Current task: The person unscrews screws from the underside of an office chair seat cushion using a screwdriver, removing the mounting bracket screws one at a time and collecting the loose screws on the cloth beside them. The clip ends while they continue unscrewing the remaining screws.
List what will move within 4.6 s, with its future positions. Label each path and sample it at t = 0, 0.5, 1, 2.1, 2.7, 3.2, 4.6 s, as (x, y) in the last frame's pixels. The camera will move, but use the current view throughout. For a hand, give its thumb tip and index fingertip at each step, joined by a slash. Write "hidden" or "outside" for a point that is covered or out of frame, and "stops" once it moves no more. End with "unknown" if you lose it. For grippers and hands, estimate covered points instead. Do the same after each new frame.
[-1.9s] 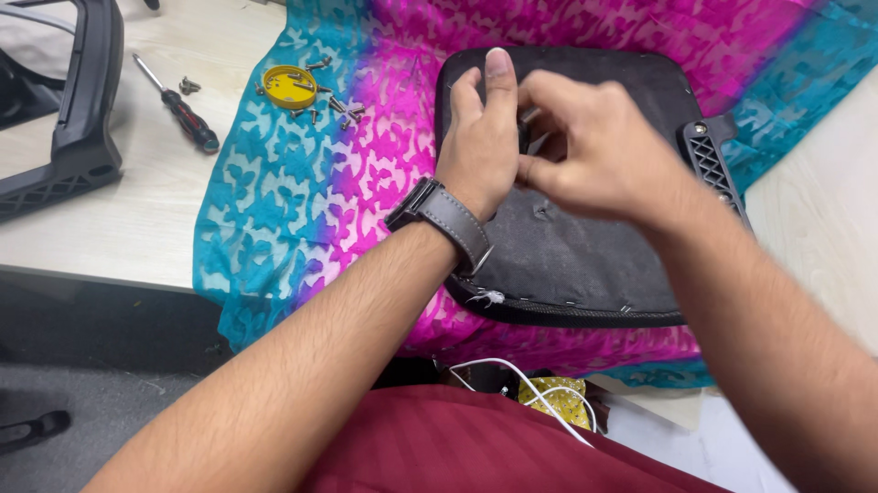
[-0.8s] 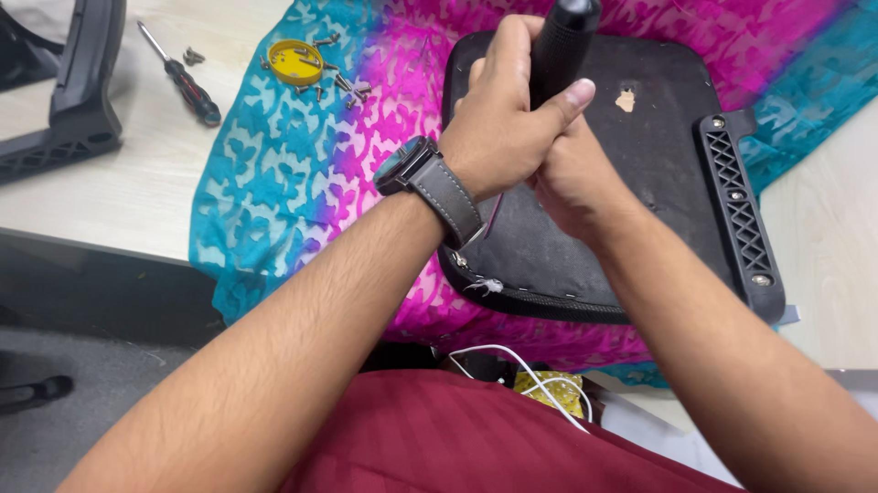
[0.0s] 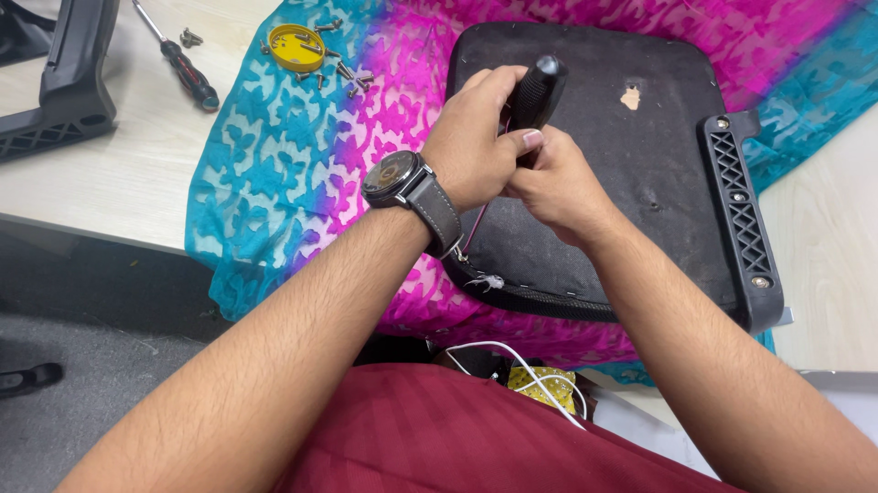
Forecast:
left hand: (533, 133)/(532, 78) (540, 142)/(521, 86) (540, 131)/(511, 92) (530, 178)/(513, 138) (527, 179)/(509, 143) (537, 186)/(516, 146) (525, 171)/(503, 131)
right hand: (494, 163)/(488, 151) (487, 188)/(475, 132) (516, 160)/(496, 39) (487, 138)/(523, 126) (512, 122)/(561, 121) (531, 145)/(551, 103) (524, 127)/(514, 97)

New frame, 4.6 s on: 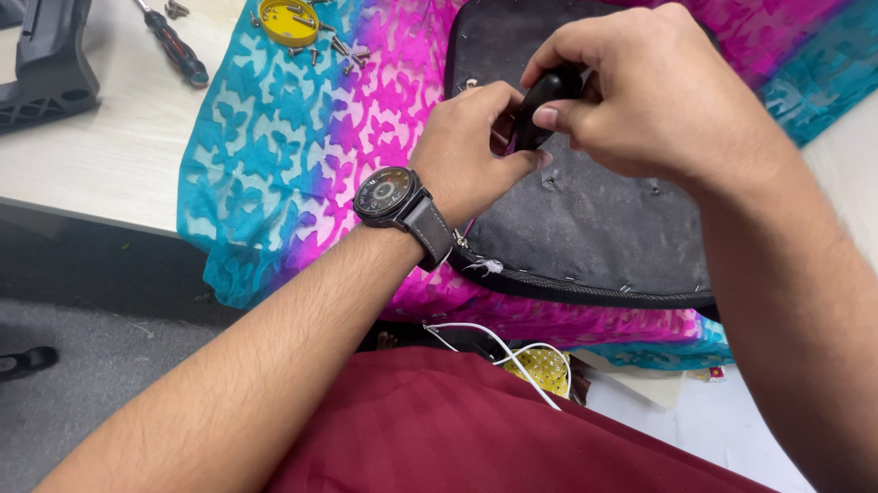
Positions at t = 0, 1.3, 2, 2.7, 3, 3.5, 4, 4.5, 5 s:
large black-handled screwdriver: (521, 137) (527, 125) (549, 143) (560, 142) (542, 157) (548, 137) (527, 146) (513, 152) (489, 154)
small metal screw: (461, 242) hidden (435, 253) (433, 244) (436, 259) (436, 257) (447, 267) (452, 270) (460, 266)
left hand: (543, 159)/(523, 116) (539, 153)/(508, 129) (433, 260)/(420, 219) (428, 244)/(424, 214) (433, 255)/(415, 223) (424, 260)/(418, 235) (438, 268)/(429, 244) (442, 271)/(429, 240) (443, 261)/(427, 225)
right hand: (546, 113)/(538, 80) (538, 88)/(566, 51) (549, 109)/(564, 73) (567, 103)/(582, 56) (549, 136)/(567, 72) (575, 104)/(604, 60) (543, 130)/(570, 76) (531, 143)/(548, 89) (506, 153)/(496, 92)

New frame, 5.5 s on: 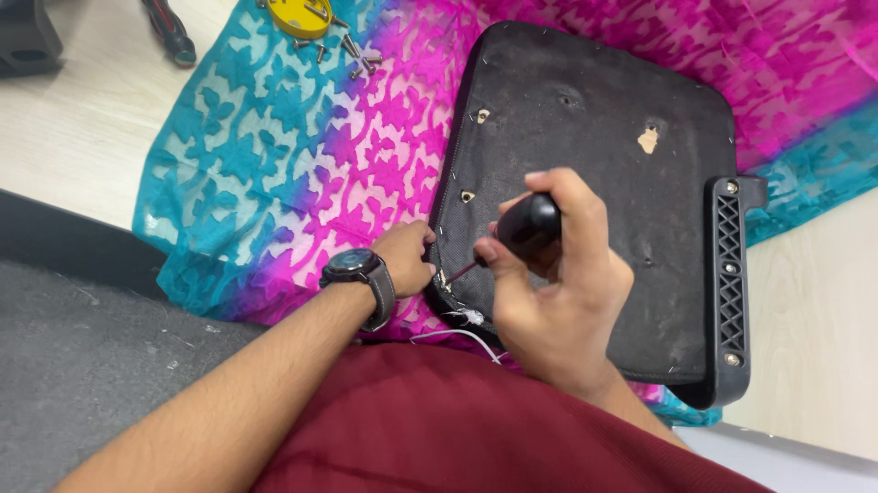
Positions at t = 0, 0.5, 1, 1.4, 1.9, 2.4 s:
large black-handled screwdriver: (497, 249) (625, 170) (548, 207) (535, 207) (533, 222) (531, 222)
small metal screw: (444, 283) hidden hidden hidden (400, 30) (400, 30)
left hand: (430, 269)/(427, 238) (489, 264)/(488, 239) (420, 140)/(434, 115) (381, 45)/(388, 34) (464, 78)/(462, 76) (478, 150)/(477, 154)
right hand: (496, 220)/(549, 162) (684, 116)/(748, 95) (543, 135)/(551, 146) (528, 149)/(529, 154) (523, 163)/(524, 169) (521, 162)/(529, 174)

